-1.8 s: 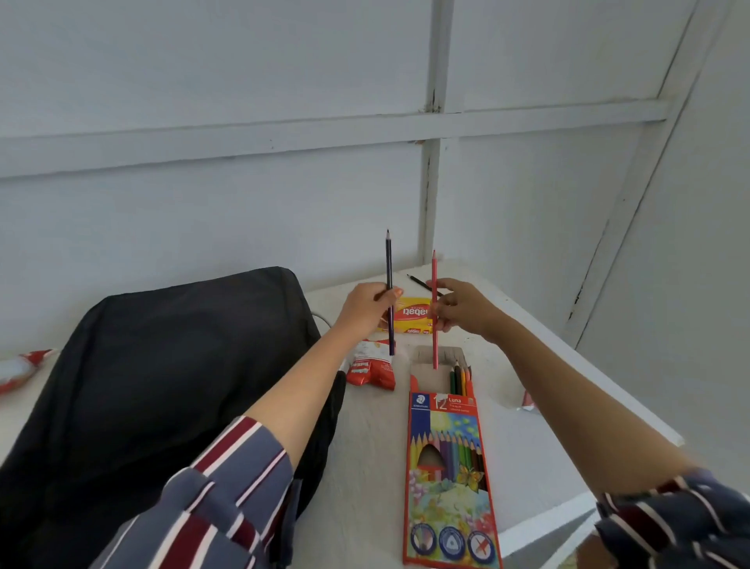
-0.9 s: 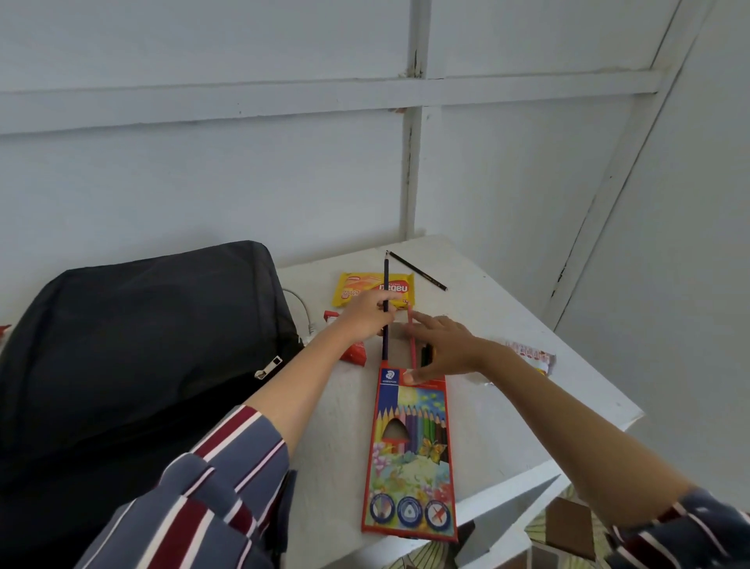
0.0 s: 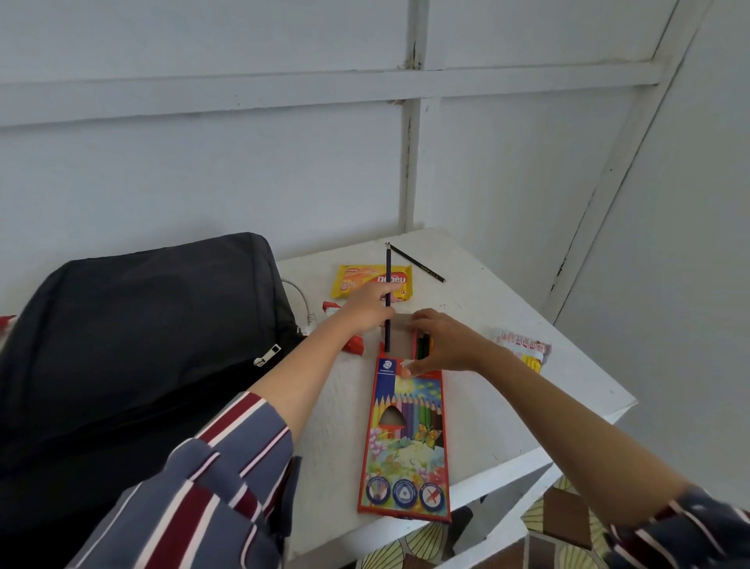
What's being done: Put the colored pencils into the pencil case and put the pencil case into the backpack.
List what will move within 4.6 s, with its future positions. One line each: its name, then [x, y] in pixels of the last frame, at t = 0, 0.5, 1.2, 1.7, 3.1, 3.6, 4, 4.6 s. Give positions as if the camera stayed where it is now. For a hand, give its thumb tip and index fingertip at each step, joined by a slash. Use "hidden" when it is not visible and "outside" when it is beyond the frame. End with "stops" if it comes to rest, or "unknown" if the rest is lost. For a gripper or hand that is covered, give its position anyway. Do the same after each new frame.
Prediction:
colored pencil box: [405, 422] [406, 422] [406, 422] [406, 422] [401, 423] [401, 425] [402, 421] [430, 415]
dark purple pencil: [388, 298] [399, 311] [405, 328] [397, 341] [406, 344] stops
black pencil: [416, 263] [416, 263] [416, 263] [416, 263] [420, 270] [429, 276] [428, 273] [422, 296]
left hand: [390, 312]/[400, 280] [409, 326]/[406, 293] [413, 348]/[412, 317] [408, 343]/[406, 323] [388, 320]/[401, 305] [393, 322]/[403, 311] [395, 321]/[405, 313] [396, 310]/[403, 302]
right hand: [399, 368]/[401, 320] [397, 370]/[401, 331] [397, 369]/[409, 323] [398, 368]/[409, 322] [445, 285]/[445, 291] [445, 288]/[423, 277] [427, 280]/[416, 255] [417, 309]/[409, 279]

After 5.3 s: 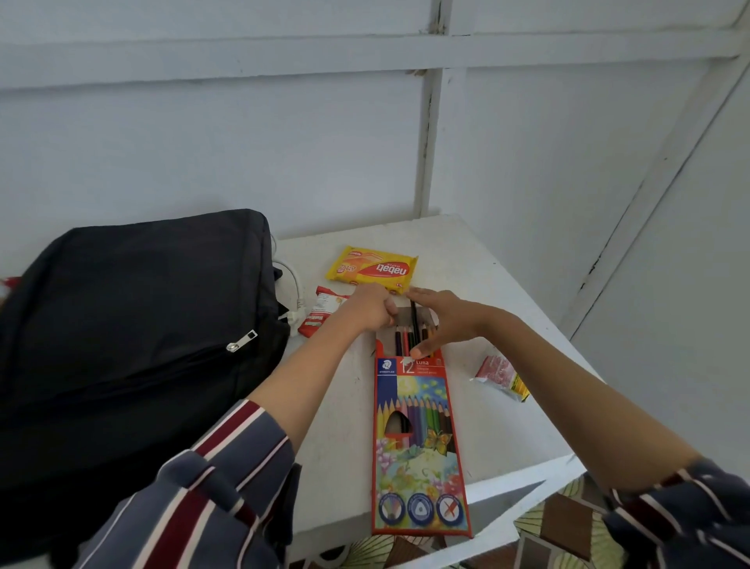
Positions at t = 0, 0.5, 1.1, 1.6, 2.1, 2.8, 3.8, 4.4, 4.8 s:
colored pencil box: [417, 428] [422, 428] [421, 421] [370, 347] stops
light blue pencil: hidden hidden hidden outside outside outside outside [279, 259] [379, 291]
green pencil: hidden hidden hidden outside outside outside outside [316, 253] [419, 288]
left hand: [389, 317]/[397, 312] [389, 328]/[398, 316] [383, 324]/[389, 306] [237, 283]/[242, 258] outside outside outside [259, 261]/[275, 221] [379, 295]/[384, 262]
right hand: [407, 351]/[403, 288] [412, 360]/[407, 306] [412, 347]/[410, 318] [276, 286]/[275, 258] outside outside outside [312, 264]/[311, 219] [411, 294]/[412, 257]

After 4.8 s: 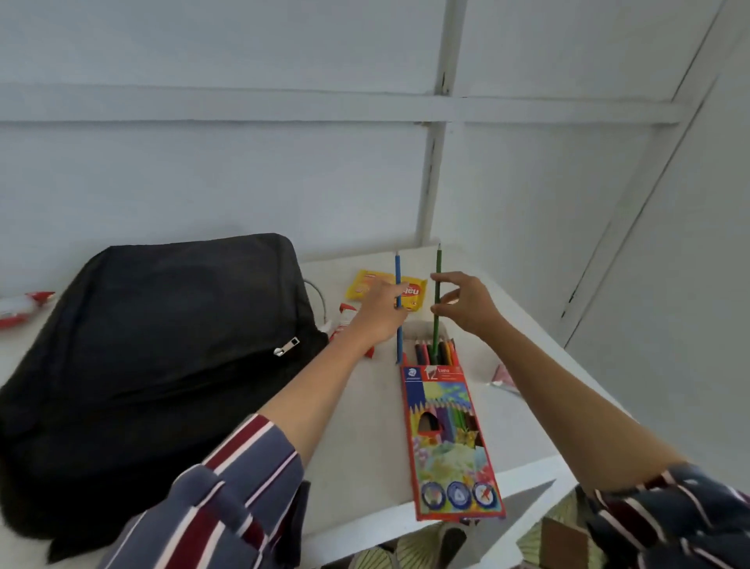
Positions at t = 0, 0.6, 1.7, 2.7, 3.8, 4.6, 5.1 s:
light blue pencil: [398, 307] [402, 312] [409, 356] [408, 356] hidden hidden hidden
green pencil: [437, 303] [430, 340] [432, 353] [432, 353] hidden hidden hidden
left hand: [403, 309]/[406, 281] [408, 310]/[410, 284] [412, 348]/[414, 337] [413, 350]/[414, 332] outside outside outside
right hand: [431, 308]/[430, 276] [422, 370]/[418, 317] [422, 369]/[421, 333] [426, 368]/[426, 338] outside outside outside

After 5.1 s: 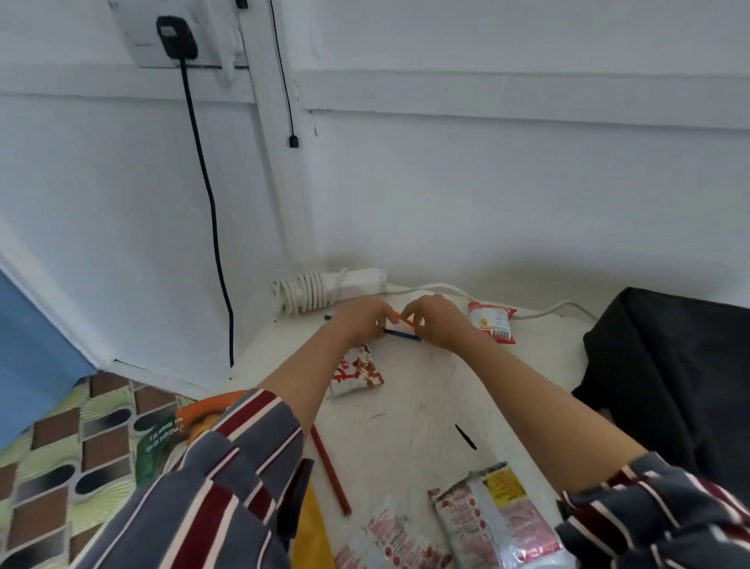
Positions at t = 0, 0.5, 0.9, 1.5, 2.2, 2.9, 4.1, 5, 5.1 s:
dark blue pencil: [381, 330] [515, 314] outside outside outside outside outside hidden hidden
orange pencil: [411, 324] [584, 285] outside outside outside outside outside hidden hidden
left hand: [380, 328]/[396, 319] [482, 299]/[508, 313] outside outside outside outside outside outside outside
right hand: [418, 327]/[401, 316] [588, 287]/[556, 270] outside outside outside outside outside outside outside

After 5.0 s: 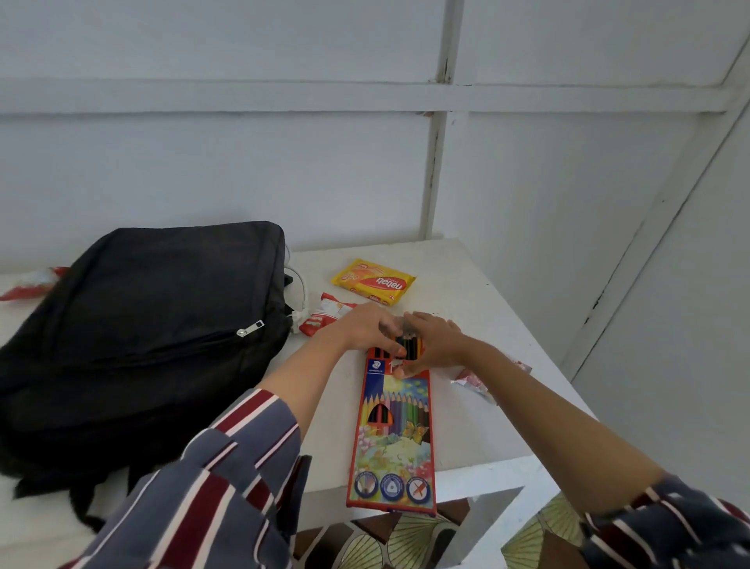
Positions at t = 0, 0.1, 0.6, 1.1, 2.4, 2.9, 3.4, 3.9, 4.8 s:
dark red pencil: hidden hidden hidden outside outside outside outside [375, 283] [398, 323]
left hand: [403, 352]/[401, 338] [401, 352]/[397, 343] [348, 288]/[350, 278] [165, 291]/[161, 271] outside outside [69, 277]/[84, 246] [360, 311]/[368, 289] [390, 364]/[396, 336]
right hand: [392, 372]/[401, 315] [391, 372]/[400, 322] [396, 293]/[392, 278] [197, 285]/[195, 263] outside outside [85, 258]/[88, 241] [397, 294]/[396, 274] [400, 346]/[394, 321]

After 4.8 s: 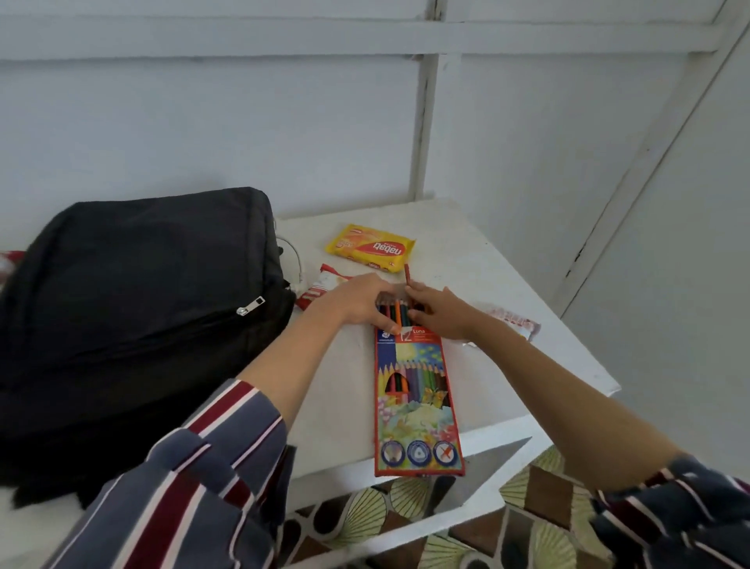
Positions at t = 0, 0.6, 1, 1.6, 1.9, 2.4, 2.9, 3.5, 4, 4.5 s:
left hand: [399, 331]/[402, 303] [417, 351]/[404, 294] [398, 343]/[381, 292] [401, 344]/[392, 300] [400, 343]/[391, 290] [399, 343]/[396, 293] [400, 342]/[389, 297] [410, 341]/[400, 284] [408, 342]/[403, 295] [405, 335]/[390, 276]
right hand: [407, 312]/[397, 287] [402, 349]/[393, 303] [395, 336]/[398, 302] [397, 338]/[401, 303] [395, 341]/[403, 303] [395, 338]/[391, 303] [396, 335]/[393, 289] [424, 331]/[411, 293] [423, 331]/[413, 298] [416, 304]/[416, 270]

